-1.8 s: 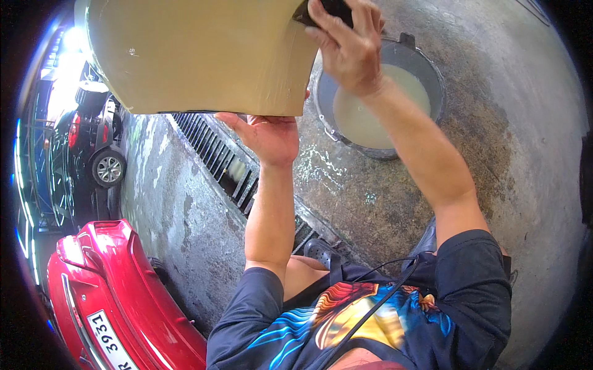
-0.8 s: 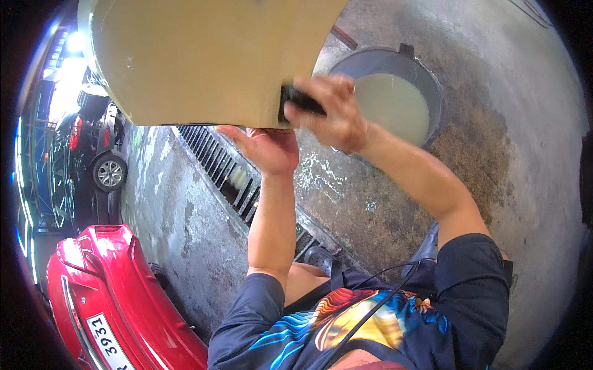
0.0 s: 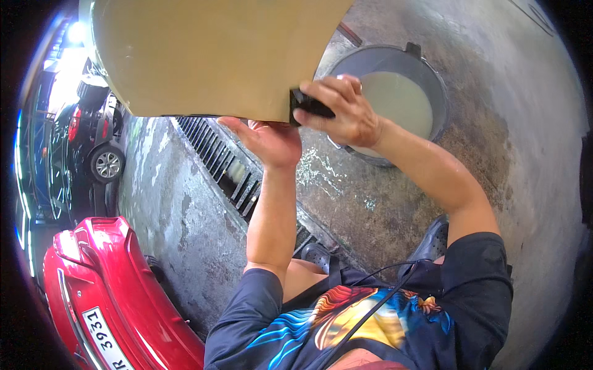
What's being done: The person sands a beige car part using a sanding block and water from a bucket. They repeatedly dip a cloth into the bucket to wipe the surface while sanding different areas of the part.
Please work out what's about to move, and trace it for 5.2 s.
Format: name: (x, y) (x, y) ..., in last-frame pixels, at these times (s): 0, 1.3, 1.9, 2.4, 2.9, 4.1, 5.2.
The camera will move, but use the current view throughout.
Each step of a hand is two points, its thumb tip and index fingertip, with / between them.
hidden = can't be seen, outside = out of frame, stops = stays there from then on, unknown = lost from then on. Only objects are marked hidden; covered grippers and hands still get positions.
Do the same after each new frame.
black sanding block with sandpaper: (311, 106) (319, 100) (339, 28) (354, 15) (362, 0) (319, 83) outside
left hand: (211, 128)/(248, 80) (210, 121)/(246, 74) (218, 121)/(259, 74) (217, 123)/(262, 73) (215, 123)/(256, 72) (209, 117)/(250, 69) (216, 122)/(254, 73)
right hand: (312, 110)/(293, 108) (319, 102)/(302, 104) (328, 57)/(323, 41) (335, 30)/(341, 5) (346, 14)/outside (318, 97)/(306, 87) (343, 15)/outside

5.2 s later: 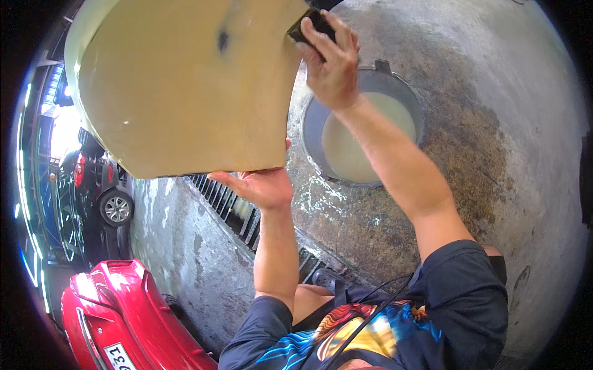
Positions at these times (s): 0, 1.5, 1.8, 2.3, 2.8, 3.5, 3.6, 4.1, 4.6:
black sanding block with sandpaper: (312, 29) (310, 42) (326, 12) (308, 56) (300, 102) (297, 126) (297, 142) (295, 118) (288, 148)
right hand: (302, 54)/(302, 35) (303, 55)/(300, 39) (311, 31)/(314, 10) (301, 68)/(302, 47) (293, 101)/(287, 87) (296, 136)/(282, 134) (296, 146)/(279, 149) (298, 140)/(283, 139) (302, 164)/(282, 166)

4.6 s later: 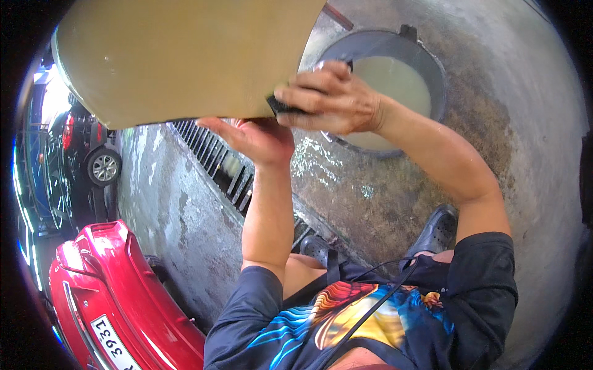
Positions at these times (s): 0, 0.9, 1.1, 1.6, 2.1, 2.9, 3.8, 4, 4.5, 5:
black sanding block with sandpaper: (295, 101) (293, 99) (308, 101) (287, 101) (309, 104) (289, 103) (302, 94) (301, 100) (318, 95) (315, 106)
left hand: (196, 129)/(233, 77) (241, 90)/(258, 75) (244, 87)/(260, 72) (245, 88)/(260, 75) (222, 97)/(259, 78) (229, 88)/(281, 83) (199, 93)/(277, 56) (201, 95)/(279, 53) (199, 94)/(285, 53) (204, 89)/(263, 48)
right hand: (309, 120)/(286, 120) (314, 112)/(287, 116) (313, 113)/(284, 118) (306, 115)/(278, 118) (312, 116)/(294, 118) (294, 115)/(285, 113) (318, 111)/(300, 108) (313, 116)/(307, 112) (331, 110)/(326, 104) (332, 115)/(311, 121)

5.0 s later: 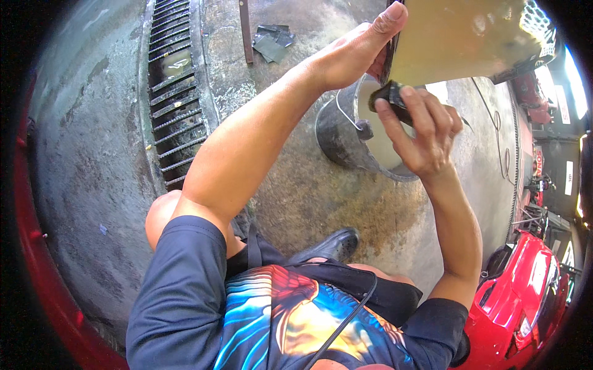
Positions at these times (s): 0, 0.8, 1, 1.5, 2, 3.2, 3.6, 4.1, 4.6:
black sanding block with sandpaper: (394, 103) (383, 100) (398, 111) (418, 111) (377, 104) (371, 97) (372, 99) (373, 102) (374, 104)
yellow cloth: hidden hidden hidden hidden hidden (391, 138) (457, 132) (420, 130) hidden
left hand: (399, 9)/(422, 41) (373, 1)/(407, 45) (368, 5)/(403, 51) (347, 11)/(385, 46) (367, 137)/(356, 130) (392, 130)/(390, 130) (468, 113)/(464, 102) (429, 139)/(417, 126) (530, 61)/(541, 63)
right hand: (392, 118)/(384, 109) (383, 116)/(375, 107) (388, 118)/(383, 110) (409, 122)/(413, 106) (377, 115)/(374, 108) (374, 104)/(371, 99) (375, 106)/(374, 100) (378, 111)/(377, 104) (379, 115)/(378, 105)

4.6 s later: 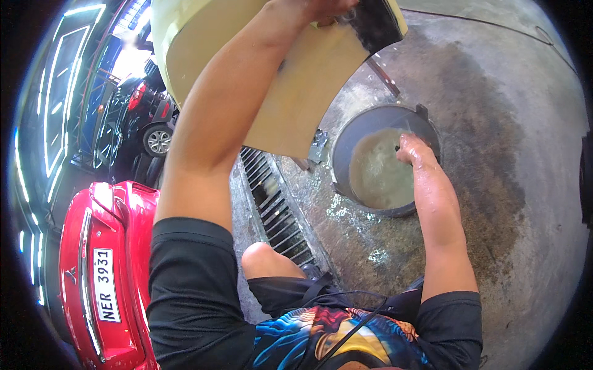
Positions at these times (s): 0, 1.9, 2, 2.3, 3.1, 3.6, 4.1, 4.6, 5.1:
black sanding block with sandpaper: (397, 148) (391, 152) (390, 152) (393, 151) (398, 152) (409, 138) (408, 142) (403, 144) (403, 143)
yellow cloth: hidden hidden hidden (367, 51) (297, 171) (395, 149) (404, 160) (413, 170) (413, 170)
left hand: outside (383, 7)/outside (386, 12)/(402, 4) (365, 80)/(371, 75) (303, 194)/(303, 191) (406, 180)/(409, 158) (325, 138)/(316, 94) (336, 106)/(323, 59) (343, 93)/(331, 47)
right hand: (404, 154)/(405, 145) (399, 156)/(396, 149) (398, 156)/(396, 149) (401, 155)/(398, 149) (403, 156)/(401, 148) (406, 138)/(408, 137) (407, 149)/(408, 138) stops

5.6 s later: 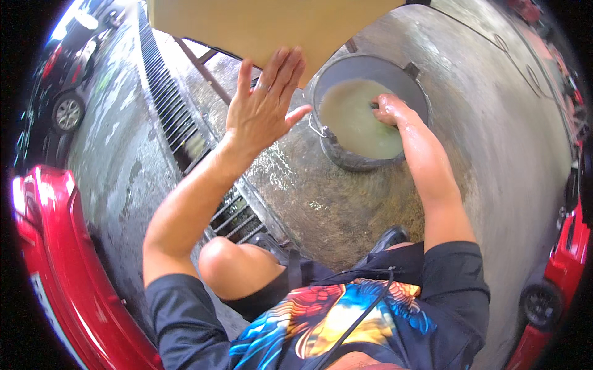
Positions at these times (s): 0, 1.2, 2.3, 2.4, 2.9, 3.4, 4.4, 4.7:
black sanding block with sandpaper: (375, 105) hidden (384, 98) (388, 99) (386, 98) (378, 100) (378, 101) (373, 102)
left hand: (305, 111)/(299, 62) (292, 172)/(287, 143) (362, 81)/(389, 85) (366, 84)/(392, 85) (363, 86)/(391, 85) (355, 84)/(381, 83) (354, 86)/(380, 86) (352, 79)/(378, 86)
right hand: (375, 114)/(372, 104) (398, 121)/(396, 115) (380, 113)/(381, 86) (382, 114)/(384, 89) (386, 115)/(386, 95) (374, 117)/(376, 93) (374, 121)/(376, 93) (365, 130)/(370, 91)

